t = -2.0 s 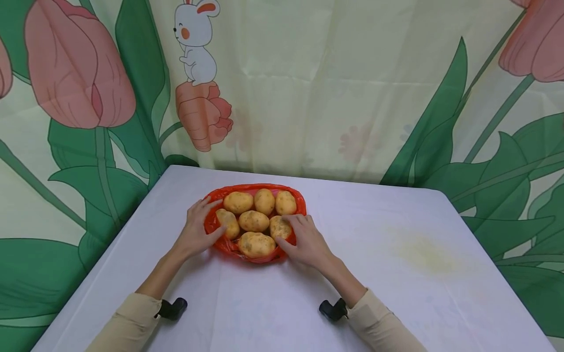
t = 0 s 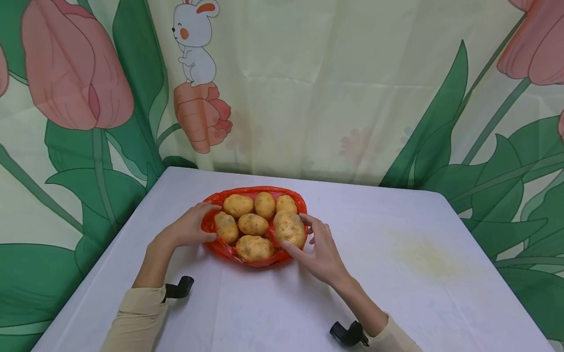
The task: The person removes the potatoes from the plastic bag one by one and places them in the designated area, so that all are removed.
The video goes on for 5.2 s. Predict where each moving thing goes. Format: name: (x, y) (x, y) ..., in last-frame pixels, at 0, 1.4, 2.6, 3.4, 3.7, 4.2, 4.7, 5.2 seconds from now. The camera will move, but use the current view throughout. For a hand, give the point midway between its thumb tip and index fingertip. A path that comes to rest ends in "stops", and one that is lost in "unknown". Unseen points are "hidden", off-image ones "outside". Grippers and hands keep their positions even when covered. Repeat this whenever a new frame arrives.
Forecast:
yellow potato: (289, 229) (323, 220) (321, 214) stops
right hand: (294, 231) (329, 222) (328, 213) (298, 205) (289, 205) stops

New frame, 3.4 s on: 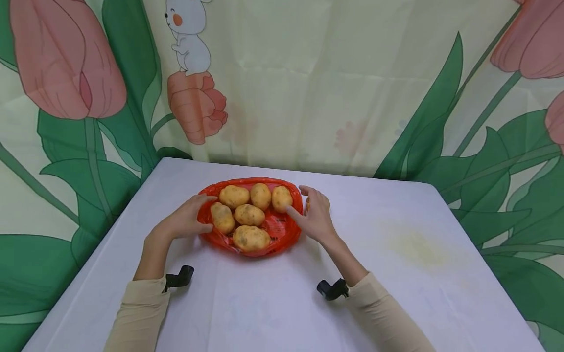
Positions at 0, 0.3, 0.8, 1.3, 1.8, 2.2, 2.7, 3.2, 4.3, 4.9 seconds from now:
yellow potato: (282, 198) (282, 198) (282, 198) (281, 198) (283, 200) (284, 201) (289, 201) (301, 205) (349, 210) (349, 206)
right hand: (296, 197) (287, 198) (282, 198) (282, 199) (283, 198) (285, 202) (293, 203) (306, 208) (357, 213) (358, 211)

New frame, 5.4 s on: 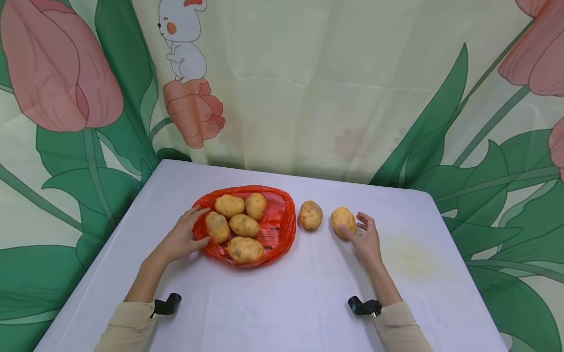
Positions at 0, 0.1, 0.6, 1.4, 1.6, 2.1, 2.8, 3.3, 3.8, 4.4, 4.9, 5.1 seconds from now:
large yellow potato: (245, 249) (245, 249) (245, 249) (245, 249) (245, 249) (243, 248) (242, 249) (243, 248) (255, 257) (297, 253) (340, 245) (352, 242)
right hand: (354, 220) (354, 219) (331, 223) (267, 235) (257, 240) (247, 248) (245, 251) (245, 250) (257, 260) (301, 257) (345, 250) (358, 247)

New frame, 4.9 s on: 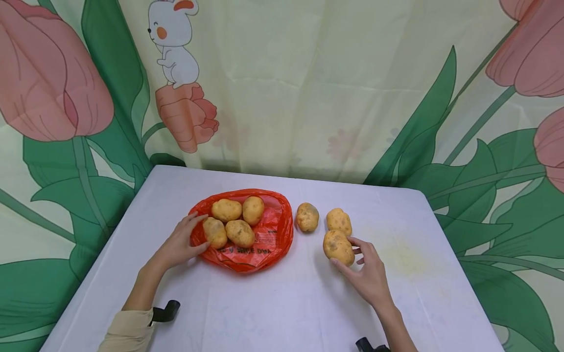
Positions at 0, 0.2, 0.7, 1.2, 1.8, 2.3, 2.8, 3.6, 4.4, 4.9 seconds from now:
large yellow potato: (338, 247) (350, 243) (363, 234) (369, 227) stops
right hand: (343, 252) (355, 248) (369, 238) (375, 228) (377, 227) (378, 227) (363, 221) (309, 222) (261, 229) (248, 230)

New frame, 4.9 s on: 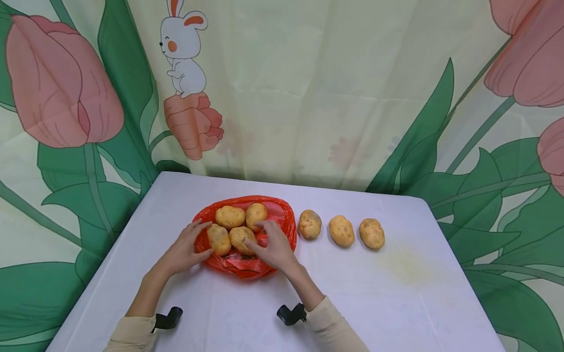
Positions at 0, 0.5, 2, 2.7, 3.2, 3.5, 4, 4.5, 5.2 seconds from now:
yellow potato: (242, 240) (243, 239) (248, 240) (280, 246) (300, 252) (306, 256) (308, 261) stops
right hand: (252, 235) (247, 238) (250, 240) (284, 246) (305, 253) (312, 254) (314, 258) (313, 255) (292, 241)

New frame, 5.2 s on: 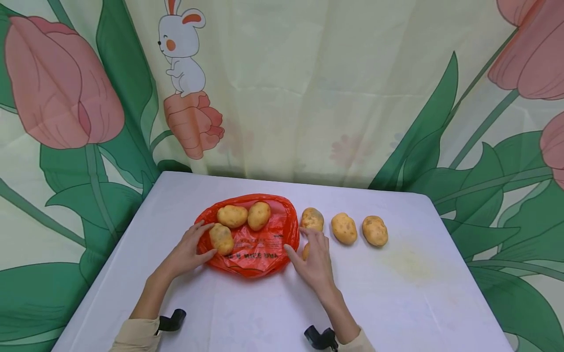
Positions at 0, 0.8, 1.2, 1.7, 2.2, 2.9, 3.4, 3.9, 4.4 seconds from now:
yellow potato: (259, 216) (259, 216) (258, 215) (258, 214) (258, 214) (258, 214) (258, 219) (258, 229) (269, 235)
right hand: (294, 239) (265, 222) (263, 219) (261, 213) (262, 213) (262, 212) (258, 218) (258, 228) (269, 234)

